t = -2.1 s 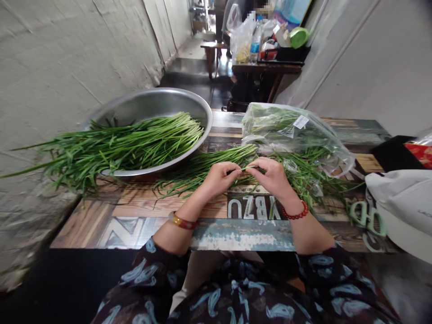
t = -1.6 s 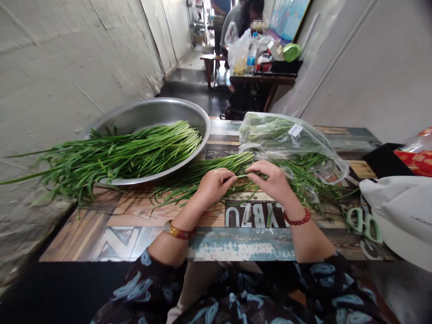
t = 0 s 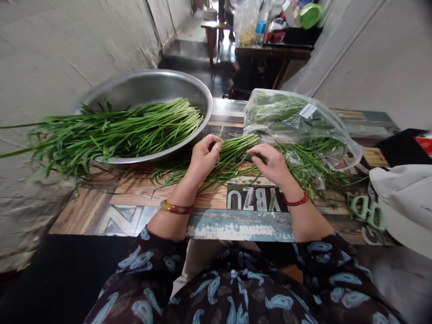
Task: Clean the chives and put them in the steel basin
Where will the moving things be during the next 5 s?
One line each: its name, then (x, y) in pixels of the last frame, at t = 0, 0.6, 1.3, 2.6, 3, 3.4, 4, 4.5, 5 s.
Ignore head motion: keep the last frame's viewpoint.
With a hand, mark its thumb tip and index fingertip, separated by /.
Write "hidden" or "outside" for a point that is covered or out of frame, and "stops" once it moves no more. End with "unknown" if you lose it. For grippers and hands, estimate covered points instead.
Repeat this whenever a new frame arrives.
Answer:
small handful of green chives: (217, 142) (215, 142) (218, 143) (219, 149) (219, 149) (233, 167) (233, 161) (226, 158) (220, 149)
left hand: (221, 144)/(222, 147) (222, 144)/(224, 149) (226, 146)/(227, 152) (232, 150)/(231, 158) (231, 150)/(230, 158) (244, 173)/(239, 177) (241, 164)/(243, 163) (232, 158)/(228, 166) (230, 149)/(228, 158)
right hand: (252, 159)/(245, 154) (263, 150)/(256, 150) (252, 165)/(250, 168) (255, 157)/(252, 159) (278, 140)/(274, 144) (279, 141)/(273, 145) (245, 165)/(243, 169) (253, 162)/(248, 163) (255, 156)/(248, 155)

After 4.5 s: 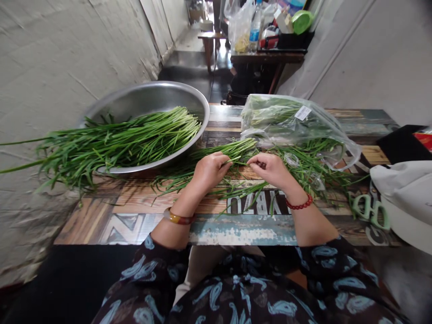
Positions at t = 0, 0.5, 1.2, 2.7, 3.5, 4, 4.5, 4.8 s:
small handful of green chives: (225, 163) (218, 155) (209, 148) (227, 164) (222, 154) (219, 153) (229, 167) (227, 162)
left hand: (231, 163)/(227, 171) (227, 154)/(227, 163) (223, 147)/(223, 153) (238, 166)/(235, 173) (232, 156)/(230, 164) (229, 153)/(231, 159) (243, 169)/(237, 173) (238, 163)/(234, 173)
right hand: (251, 165)/(246, 167) (253, 160)/(247, 159) (251, 158)/(244, 156) (257, 150)/(252, 156) (263, 150)/(257, 148) (259, 149)/(258, 155) (248, 156)/(249, 167) (266, 144)/(261, 155)

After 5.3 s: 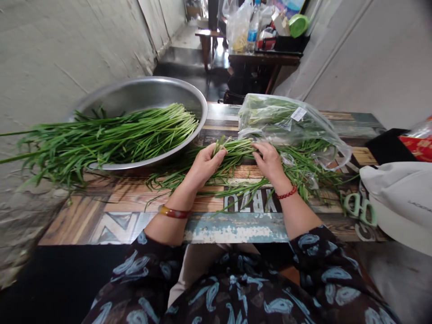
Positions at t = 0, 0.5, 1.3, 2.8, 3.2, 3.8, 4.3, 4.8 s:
small handful of green chives: (216, 149) (215, 150) (217, 152) (222, 158) (223, 159) (228, 163) stops
left hand: (228, 151)/(226, 156) (228, 151)/(229, 155) (226, 153)/(227, 161) (233, 162)/(229, 167) (234, 163)/(229, 168) (234, 168)/(226, 175) (236, 169)/(227, 175) (236, 170)/(230, 175)
right hand: (254, 153)/(249, 147) (254, 150)/(254, 159) (259, 149)/(253, 147) (251, 150)/(249, 154) (242, 160)/(242, 160) (240, 162)/(240, 166) (242, 160)/(239, 161) (243, 154)/(241, 158)

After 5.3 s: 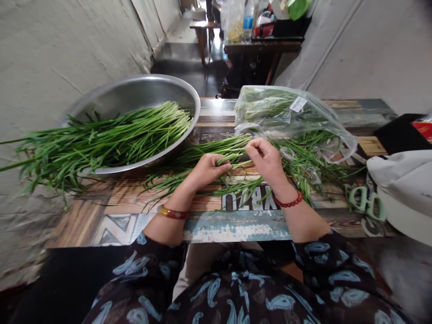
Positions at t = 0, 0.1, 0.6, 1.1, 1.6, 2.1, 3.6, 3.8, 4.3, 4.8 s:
small handful of green chives: (223, 160) (224, 160) (222, 160) (220, 159) (220, 159) (223, 161) (211, 147) (213, 153) (218, 157) (218, 156)
left hand: (233, 166)/(222, 173) (233, 166)/(223, 173) (232, 166)/(226, 172) (232, 164)/(228, 168) (232, 163)/(228, 169) (234, 165)/(223, 173) (220, 150)/(221, 153) (225, 155)/(226, 153) (231, 160)/(227, 164) (230, 161)/(227, 165)
right hand: (248, 147)/(247, 153) (238, 156)/(239, 156) (263, 137)/(258, 152) (242, 157)/(242, 157) (241, 156)/(240, 159) (240, 154)/(237, 155) (243, 154)/(239, 154) (239, 157)/(236, 158) (235, 160)/(234, 162) (234, 156)/(234, 156)

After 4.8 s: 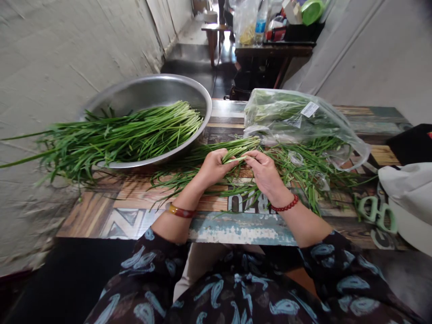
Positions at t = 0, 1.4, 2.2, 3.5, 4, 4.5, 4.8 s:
small handful of green chives: (227, 157) (233, 162) (205, 142) (147, 133) (185, 125) (225, 144) (234, 149)
left hand: (239, 161)/(235, 166) (236, 165)/(237, 171) (219, 138)/(219, 144) (155, 114)/(180, 126) (203, 121)/(190, 142) unknown
right hand: (243, 157)/(242, 157) (260, 147)/(254, 155) (252, 155)/(250, 156) (245, 158)/(240, 159) (259, 150)/(256, 150) (260, 151)/(257, 148) (256, 151)/(253, 148)

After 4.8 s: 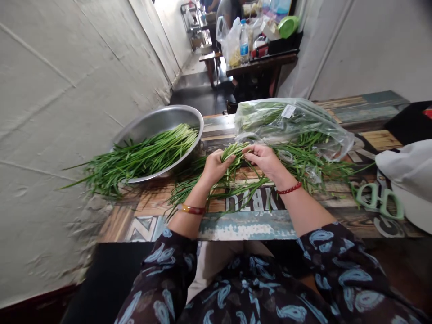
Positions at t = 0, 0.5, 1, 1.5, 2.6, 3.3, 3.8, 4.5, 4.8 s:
single chive stalk: hidden hidden hidden hidden hidden (238, 159) (239, 160) (249, 153) (254, 151)
left hand: (235, 158)/(230, 164) (235, 165)/(233, 170) (233, 166)/(229, 172) (232, 166)/(229, 171) (234, 166)/(231, 171) (233, 164)/(232, 167) (227, 161)/(228, 163) (231, 166)/(226, 173) (230, 166)/(226, 172)
right hand: (243, 156)/(242, 153) (237, 164)/(237, 156) (246, 158)/(245, 158) (247, 152)/(249, 158) (244, 150)/(246, 161) (236, 162)/(238, 166) (237, 159)/(241, 166) (250, 151)/(251, 155) (256, 148)/(255, 151)

